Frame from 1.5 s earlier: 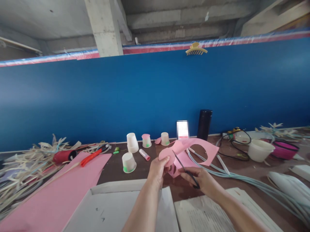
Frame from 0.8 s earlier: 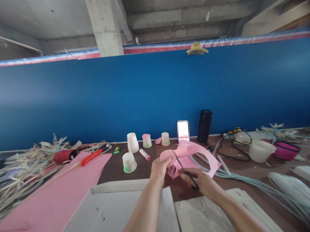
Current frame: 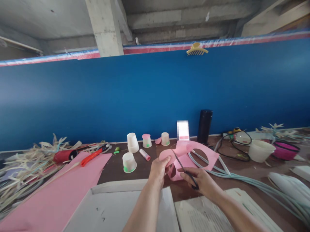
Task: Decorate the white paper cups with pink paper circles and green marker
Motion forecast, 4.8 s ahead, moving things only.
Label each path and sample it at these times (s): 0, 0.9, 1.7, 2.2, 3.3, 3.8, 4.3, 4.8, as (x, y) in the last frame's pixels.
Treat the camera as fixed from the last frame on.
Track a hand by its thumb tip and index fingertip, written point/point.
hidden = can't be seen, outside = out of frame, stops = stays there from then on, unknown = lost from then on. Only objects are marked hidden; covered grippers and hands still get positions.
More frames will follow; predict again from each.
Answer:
pink paper sheet with round holes: (190, 159) (186, 156) (185, 158) (179, 155) (178, 156) (178, 156) (176, 158) (167, 159)
black-handled scissors: (186, 171) (185, 171) (186, 170) (187, 171) (186, 171) (186, 171) (186, 169) (190, 165)
right hand: (181, 173)/(178, 173) (181, 173)/(180, 176) (182, 173)/(183, 178) (183, 172)/(180, 174) (182, 173)/(182, 179) (183, 172)/(181, 177) (183, 173)/(179, 172) (186, 167)/(184, 162)

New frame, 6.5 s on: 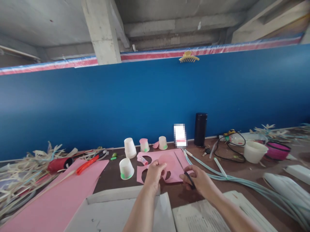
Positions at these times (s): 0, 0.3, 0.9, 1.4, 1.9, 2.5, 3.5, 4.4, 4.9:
pink paper circle: (166, 162) (166, 161) (174, 167) (176, 165) (176, 164) (162, 158) stops
black-handled scissors: (186, 173) (185, 173) (182, 178) (179, 179) (179, 178) (180, 174) (177, 178) stops
left hand: (166, 164)/(164, 165) (165, 161)/(163, 163) (171, 163)/(171, 163) (176, 165)/(175, 171) (176, 167)/(176, 175) (162, 159)/(161, 161) stops
right hand: (180, 175)/(184, 172) (180, 175)/(189, 176) (178, 179)/(185, 179) (179, 186)/(185, 185) (180, 187)/(186, 186) (178, 179)/(177, 174) (173, 182)/(172, 179) (173, 182)/(171, 181) (174, 182)/(172, 182)

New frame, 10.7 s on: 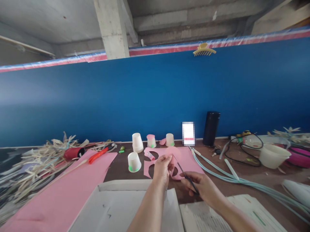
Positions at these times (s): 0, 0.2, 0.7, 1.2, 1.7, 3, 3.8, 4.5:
black-handled scissors: (186, 175) (186, 176) (185, 176) (185, 176) (185, 176) (185, 177) (188, 176) (197, 174)
right hand: (182, 178)/(180, 178) (182, 179)/(180, 179) (182, 178)/(180, 178) (183, 180)/(180, 179) (184, 180)/(180, 178) (182, 180)/(180, 177) (184, 181)/(180, 177) (197, 183)/(204, 180)

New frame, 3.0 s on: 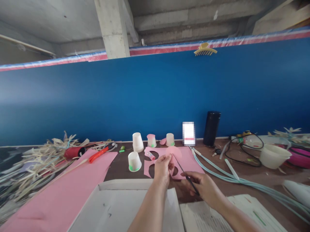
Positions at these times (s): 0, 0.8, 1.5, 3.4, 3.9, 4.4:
pink paper circle: (174, 154) (173, 154) (172, 156) (175, 157) (178, 157) (181, 158)
black-handled scissors: (186, 176) (189, 175) (198, 174) (214, 160) stops
white marker with green end: (232, 169) (232, 169) (232, 169) hidden (214, 161) (209, 164)
left hand: (171, 154)/(170, 159) (172, 154)/(170, 158) (170, 155)/(170, 158) (173, 156)/(173, 159) (176, 157)/(175, 158) (180, 160)/(177, 161)
right hand: (183, 180)/(180, 176) (184, 181)/(180, 177) (198, 182)/(204, 180) unknown

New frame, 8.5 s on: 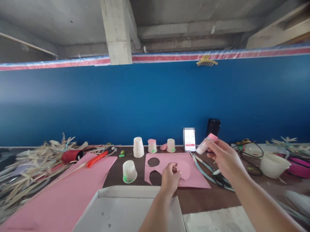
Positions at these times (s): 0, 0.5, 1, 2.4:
pink paper circle: (183, 170) (186, 177) stops
pink and white glue stick: (206, 144) (201, 165) (195, 170) (193, 172)
left hand: (179, 171)/(177, 165) (181, 178)/(182, 173) (180, 181)/(180, 175) (180, 179)/(178, 176)
right hand: (207, 141)/(204, 142) (202, 164)/(202, 166) (194, 171)/(195, 171) (192, 173)/(194, 174)

